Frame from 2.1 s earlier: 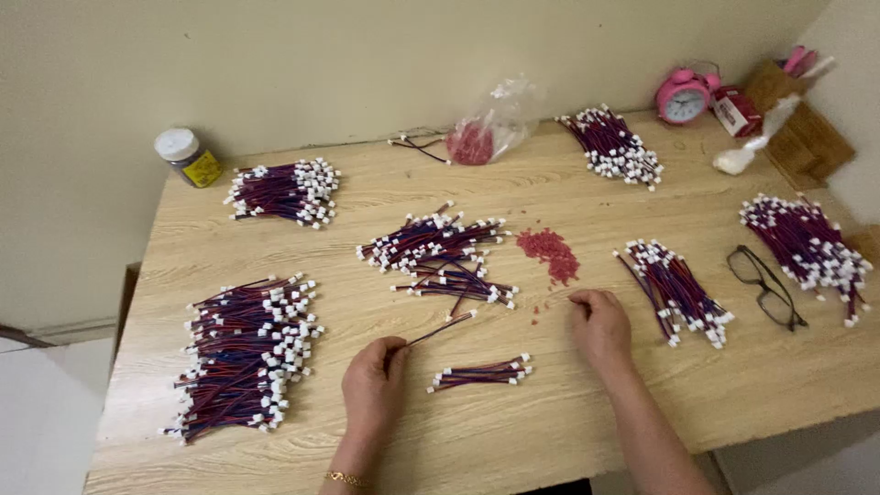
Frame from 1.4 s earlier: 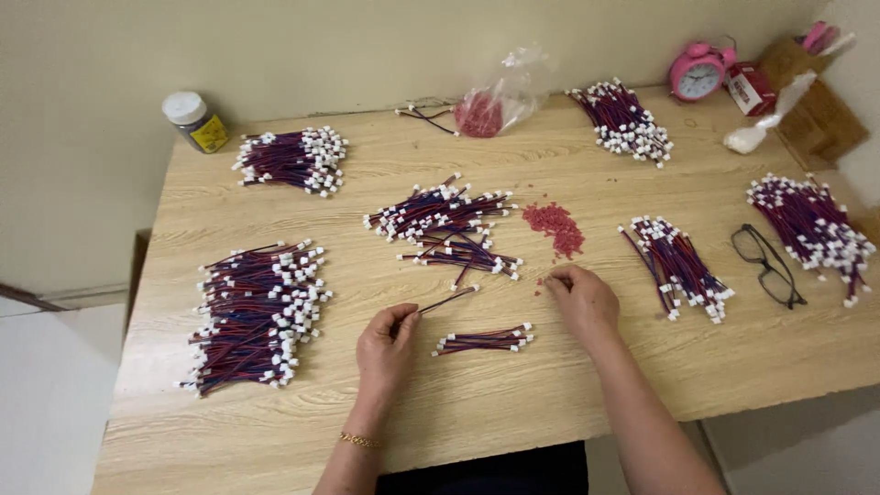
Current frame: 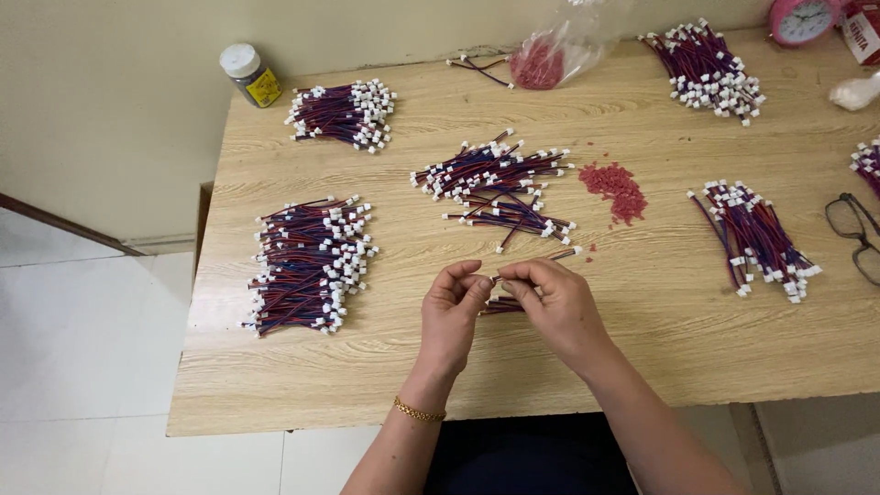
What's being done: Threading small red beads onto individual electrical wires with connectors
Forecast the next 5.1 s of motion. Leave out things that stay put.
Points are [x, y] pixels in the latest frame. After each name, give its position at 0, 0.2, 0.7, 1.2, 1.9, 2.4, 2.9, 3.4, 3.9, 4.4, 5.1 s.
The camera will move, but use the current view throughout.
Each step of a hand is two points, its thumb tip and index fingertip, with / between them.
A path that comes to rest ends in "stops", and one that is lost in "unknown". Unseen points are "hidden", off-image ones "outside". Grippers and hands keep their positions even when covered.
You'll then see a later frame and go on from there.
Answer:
red and blue wire with white connectors: [533, 265] [529, 281] [531, 292] [532, 294] [523, 294] [533, 290] [533, 290] [533, 290] [533, 290] [533, 290] hidden
red and blue wire with white connectors: hidden hidden hidden hidden hidden [489, 208] [487, 224] [488, 251] [504, 270] [528, 271] [525, 283]
left hand: [488, 283]/[479, 265] [491, 284]/[482, 266] [493, 289]/[485, 267] [498, 291]/[490, 262] [485, 282]/[486, 273] [468, 223]/[464, 215] [467, 252]/[460, 243] [463, 282]/[455, 273] [466, 286]/[462, 275] [476, 277]/[480, 266] [492, 285]/[495, 275]
right hand: [507, 281]/[501, 274] [501, 284]/[498, 276] [499, 293]/[500, 285] [508, 302]/[501, 292] [508, 291]/[499, 286] [607, 268]/[613, 256] [592, 255]/[597, 257] [616, 260]/[617, 258] [605, 276]/[609, 271] [590, 264]/[593, 252] [515, 285]/[509, 280]

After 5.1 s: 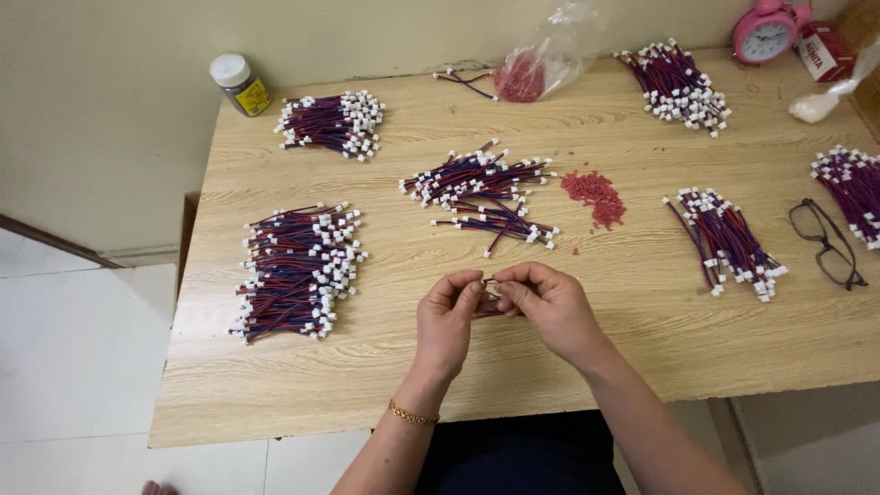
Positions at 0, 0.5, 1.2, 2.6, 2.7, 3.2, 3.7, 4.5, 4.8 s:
red and blue wire with white connectors: [512, 282] [511, 286] [516, 293] [521, 305] [521, 307] [521, 304] [514, 307] [503, 288] [508, 287]
left hand: [479, 284]/[482, 275] [481, 286]/[482, 277] [481, 293]/[477, 281] [486, 309]/[477, 288] [485, 309]/[477, 287] [484, 306]/[473, 277] [486, 309]/[482, 282] [473, 288]/[475, 278] [465, 252]/[463, 246]
right hand: [502, 283]/[496, 279] [503, 287]/[497, 278] [505, 294]/[504, 288] [494, 308]/[498, 305] [493, 311]/[493, 307] [498, 314]/[493, 304] [495, 315]/[490, 307] [510, 289]/[503, 281] [574, 255]/[577, 244]

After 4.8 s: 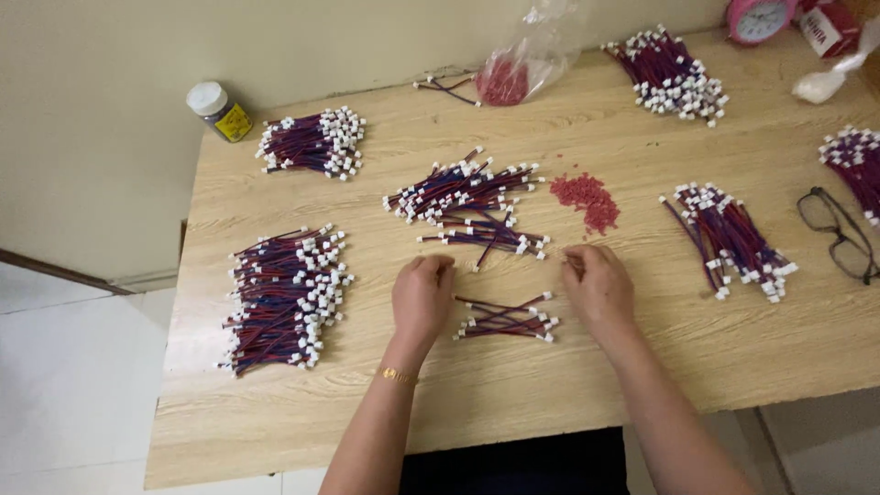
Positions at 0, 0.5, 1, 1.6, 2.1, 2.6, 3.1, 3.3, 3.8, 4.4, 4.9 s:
red and blue wire with white connectors: hidden hidden hidden hidden hidden hidden [492, 236] [494, 242] [485, 229] [496, 259] [504, 302]
left hand: [453, 269]/[450, 263] [450, 241]/[455, 230] [442, 252]/[446, 242] [446, 260]/[444, 253] [450, 257]/[447, 250] [441, 256]/[442, 248] [479, 247]/[474, 232] [480, 252]/[475, 245] [456, 240]/[456, 239] [451, 287]/[460, 281] [461, 302]/[454, 286]
right hand: [568, 265]/[570, 253] [572, 267]/[573, 254] [588, 258]/[589, 256] [578, 257]/[583, 258] [566, 264]/[572, 260] [581, 268]/[588, 262] [567, 281]/[568, 269] [570, 279]/[569, 268] [557, 285]/[561, 270] [475, 303]/[473, 293] [470, 312]/[465, 309]

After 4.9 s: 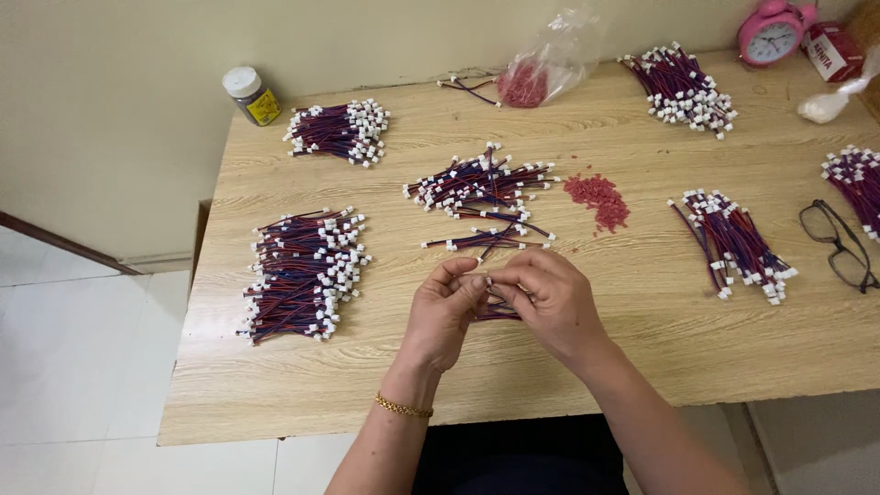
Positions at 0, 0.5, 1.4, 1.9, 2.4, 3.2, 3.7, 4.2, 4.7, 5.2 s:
red and blue wire with white connectors: hidden hidden hidden [494, 246] [506, 240] [496, 243] [514, 280] [516, 294] [517, 299] [513, 302]
left hand: [480, 280]/[474, 265] [481, 279]/[476, 267] [463, 237]/[465, 225] [477, 231]/[476, 227] [474, 234]/[478, 233] [467, 252]/[467, 241] [484, 280]/[479, 255] [484, 290]/[476, 263] [491, 299]/[489, 273] [482, 299]/[479, 269]
right hand: [492, 282]/[489, 279] [486, 283]/[487, 278] [491, 293]/[483, 288] [582, 259]/[586, 245] [579, 246]/[586, 247] [505, 268]/[502, 257] [487, 280]/[487, 278] [486, 295]/[486, 291] [492, 304]/[492, 298] [492, 305]/[485, 300]

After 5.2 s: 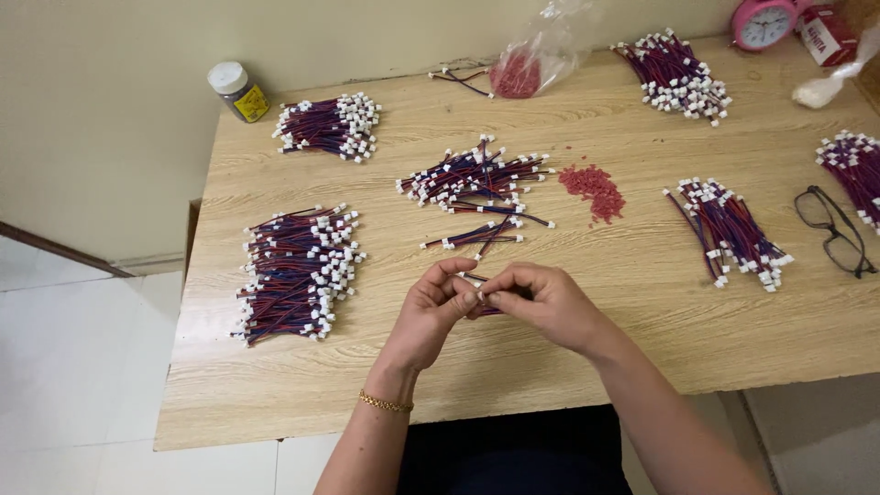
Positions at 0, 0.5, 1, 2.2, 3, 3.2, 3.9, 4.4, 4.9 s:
red and blue wire with white connectors: [509, 297] [493, 298] [487, 346] [504, 305] [503, 301] [503, 301] hidden hidden hidden
left hand: [477, 295]/[473, 264] [475, 295]/[477, 274] [450, 253]/[440, 242] [489, 319]/[486, 310] [456, 251]/[450, 239] [455, 249]/[451, 243] [449, 232]/[446, 230] [440, 255]/[435, 248] [444, 252]/[438, 247]
right hand: [487, 301]/[480, 296] [488, 298]/[481, 290] [600, 243]/[605, 228] [584, 229]/[591, 225] [584, 226]/[591, 227] [590, 222]/[598, 225] [547, 246]/[545, 242] [543, 255]/[545, 244] [538, 260]/[540, 250]

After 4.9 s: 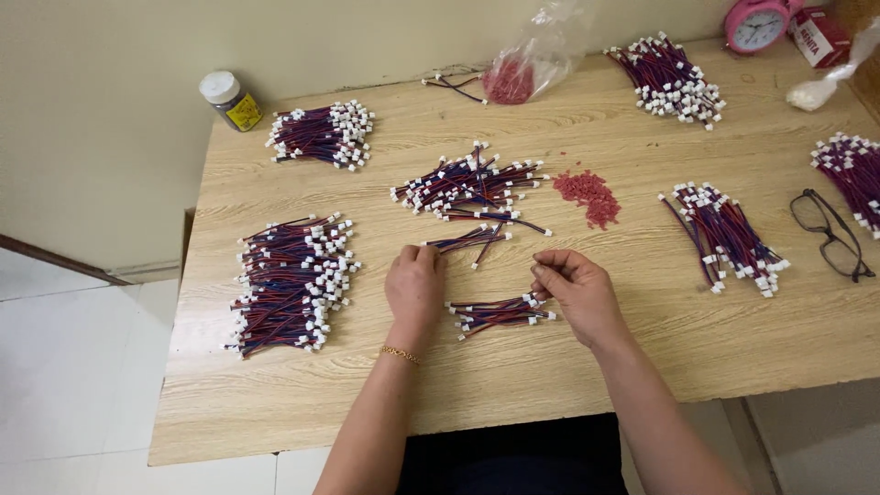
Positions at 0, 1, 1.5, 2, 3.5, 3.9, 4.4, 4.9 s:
red and blue wire with white connectors: [467, 243] [502, 277] [506, 288] [510, 295] [509, 288] stops
left hand: [441, 260]/[435, 255] [476, 281]/[469, 264] [472, 287]/[465, 268] [475, 291]/[468, 271] [488, 294]/[482, 269] [441, 264]/[436, 255] [434, 250]/[426, 242] [448, 233]/[445, 229]
right hand: [535, 268]/[537, 258] [479, 279]/[477, 270] [478, 291]/[476, 283] [485, 292]/[480, 286] [538, 267]/[532, 252] [585, 226]/[597, 224] [589, 246]/[595, 240] [556, 249]/[558, 235]

